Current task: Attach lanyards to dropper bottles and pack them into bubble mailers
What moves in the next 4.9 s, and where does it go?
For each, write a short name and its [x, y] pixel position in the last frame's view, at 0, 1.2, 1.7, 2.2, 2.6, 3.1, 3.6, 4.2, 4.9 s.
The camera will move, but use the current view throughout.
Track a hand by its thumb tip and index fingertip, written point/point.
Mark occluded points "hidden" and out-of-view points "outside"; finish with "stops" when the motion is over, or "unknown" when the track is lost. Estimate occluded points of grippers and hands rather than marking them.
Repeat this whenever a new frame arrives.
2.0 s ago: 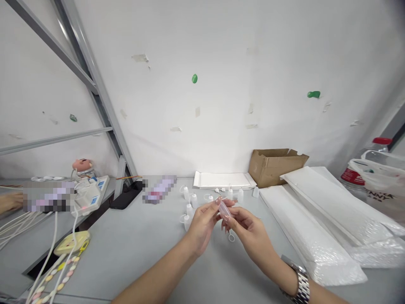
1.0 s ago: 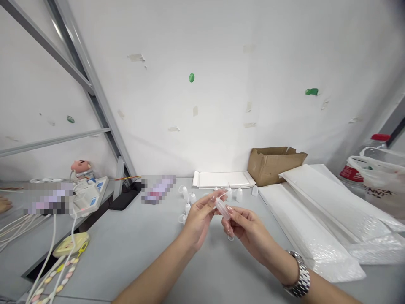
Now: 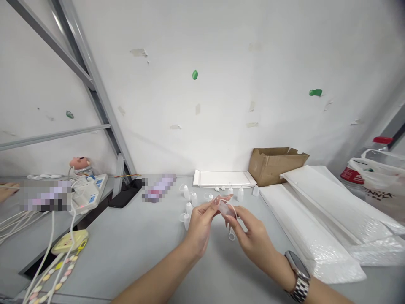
translucent dropper bottle: [224, 209] [222, 210] [222, 212] [224, 213] [226, 212] [223, 209] [231, 199] [258, 179] [251, 186]
thin white lanyard with ring: [230, 207] [209, 220] [209, 225] [220, 219] [219, 211] [217, 199] [223, 190] hidden hidden
left hand: [219, 198]/[230, 203] [218, 197]/[226, 199] [220, 202]/[223, 197] [219, 201]/[222, 200] [221, 200]/[228, 203] [217, 195]/[229, 205] [204, 185]/[210, 181] [225, 185]/[224, 184] [223, 178]/[222, 178]
right hand: [229, 216]/[224, 218] [229, 220]/[221, 210] [225, 219]/[221, 215] [225, 209]/[226, 222] [222, 215]/[223, 218] [227, 211]/[225, 224] [240, 200]/[231, 215] [265, 180]/[255, 188] [256, 183]/[246, 193]

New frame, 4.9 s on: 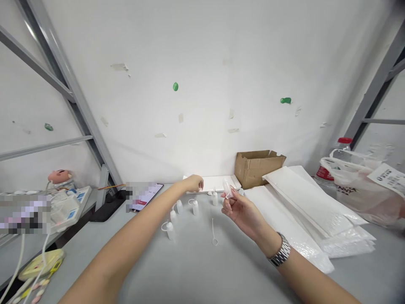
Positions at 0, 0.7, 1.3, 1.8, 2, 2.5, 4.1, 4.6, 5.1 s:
translucent dropper bottle: [228, 190] [200, 215] [230, 199] [222, 203] [221, 199] [215, 203] [209, 207] [209, 213] [208, 220]
thin white lanyard with ring: hidden [194, 218] hidden hidden hidden hidden [207, 194] hidden hidden
small white bottle cap: [201, 194] [193, 198] [214, 245] [214, 245] [211, 244] [205, 240] [195, 197] [197, 204] [197, 208]
left hand: [208, 184]/[208, 183] [192, 200]/[191, 198] [218, 265]/[216, 236] [218, 250]/[221, 245] [214, 244]/[220, 243] [206, 243]/[207, 239] [196, 198]/[198, 195] [203, 201]/[202, 201] [200, 206]/[202, 206]
right hand: [232, 187]/[224, 198] [198, 222]/[205, 226] [232, 195]/[235, 215] [224, 200]/[223, 216] [223, 195]/[221, 209] [216, 200]/[215, 215] [207, 215]/[208, 217] unknown

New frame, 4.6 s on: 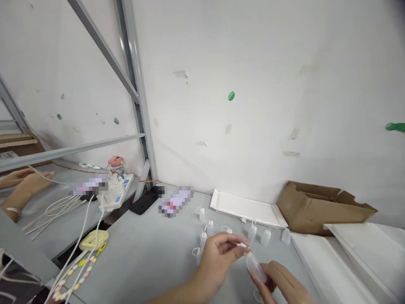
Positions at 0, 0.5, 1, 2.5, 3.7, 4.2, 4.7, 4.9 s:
thin white lanyard with ring: hidden hidden hidden [247, 243] [241, 281] [244, 261] [248, 244] [248, 247]
left hand: [252, 247]/[248, 241] [247, 252]/[247, 248] [242, 246]/[245, 242] [239, 247]/[242, 245] [244, 251]/[245, 247] [244, 251]/[246, 246] [241, 247]/[242, 244] [240, 246]/[241, 242]

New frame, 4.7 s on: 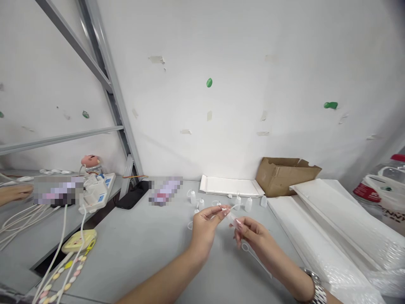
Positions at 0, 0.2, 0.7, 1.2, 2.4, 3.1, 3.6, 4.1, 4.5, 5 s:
translucent dropper bottle: [235, 221] [234, 220] [237, 222] [238, 223] [241, 220] [241, 222] [240, 222] [239, 222] [238, 222] [170, 201]
thin white lanyard with ring: [234, 207] [234, 210] [235, 217] [238, 214] [218, 207] [223, 214] [222, 211] [224, 213] [222, 212] hidden
small white bottle cap: [226, 211] [225, 209] [227, 211] [228, 211] [229, 214] [230, 215] [230, 215] [230, 216] [228, 213] [176, 197]
left hand: [229, 210]/[229, 208] [228, 209]/[228, 208] [229, 210]/[230, 209] [230, 211]/[231, 211] [214, 198]/[219, 197] [220, 205]/[227, 198] [221, 204]/[227, 199] [224, 206]/[230, 198] [236, 216]/[234, 202] [185, 198]/[183, 191]
right hand: [237, 220]/[235, 230] [236, 218]/[231, 230] [239, 218]/[234, 234] [241, 220]/[237, 237] [245, 213]/[250, 241] [245, 215]/[242, 239] [243, 216]/[242, 238] [243, 217]/[244, 237] [244, 215]/[238, 236] [266, 194]/[264, 192]

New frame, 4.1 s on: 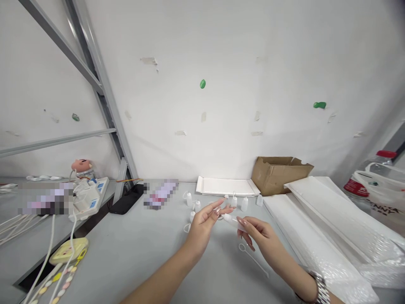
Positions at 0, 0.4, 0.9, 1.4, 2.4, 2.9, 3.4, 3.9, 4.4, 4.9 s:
translucent dropper bottle: [235, 223] [234, 222] [166, 204] [168, 216] [168, 222] stops
thin white lanyard with ring: [220, 215] [218, 213] hidden hidden [156, 223] stops
small white bottle cap: [226, 217] [224, 214] [172, 200] [173, 213] [161, 221] stops
translucent dropper bottle: [259, 200] [259, 200] [259, 200] [262, 201] [265, 193] [240, 214] [235, 217] [236, 218] [236, 223] [236, 227]
thin white lanyard with ring: [253, 258] [253, 258] [253, 258] [253, 258] [249, 245] [218, 201] [225, 208] [223, 209] [222, 235] [226, 232]
left hand: [220, 207]/[225, 198] [232, 217]/[230, 203] [180, 200]/[178, 193] [179, 214]/[176, 204] [238, 251]/[239, 247] [226, 207]/[224, 206] [226, 207]/[233, 204] [212, 199]/[233, 207] [231, 212]/[235, 212] [234, 215]/[238, 211]
right hand: [239, 217]/[241, 238] [240, 216]/[234, 237] [262, 193]/[260, 191] [260, 203]/[262, 203] [264, 195]/[262, 191] [242, 220]/[237, 217] [233, 223]/[236, 232] [235, 224]/[236, 226] [236, 227]/[236, 227] [235, 229]/[234, 233]

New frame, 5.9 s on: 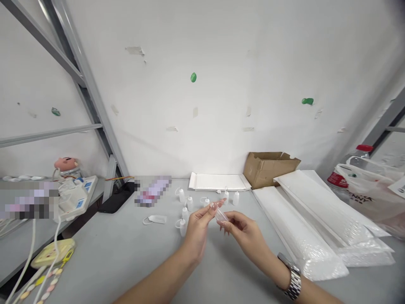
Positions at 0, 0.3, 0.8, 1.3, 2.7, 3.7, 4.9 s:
thin white lanyard with ring: [222, 215] [218, 227] [215, 217] hidden [225, 210] hidden [220, 227]
left hand: [216, 204]/[223, 204] [219, 204]/[227, 209] [216, 201]/[222, 203] [220, 203]/[229, 216] [217, 204]/[226, 211] [216, 201]/[221, 200] [210, 198]/[221, 201]
right hand: [220, 220]/[220, 222] [224, 223]/[225, 234] [221, 220]/[218, 226] [228, 216]/[225, 228] [222, 218]/[221, 227] [228, 212]/[225, 224] [228, 221]/[225, 212]

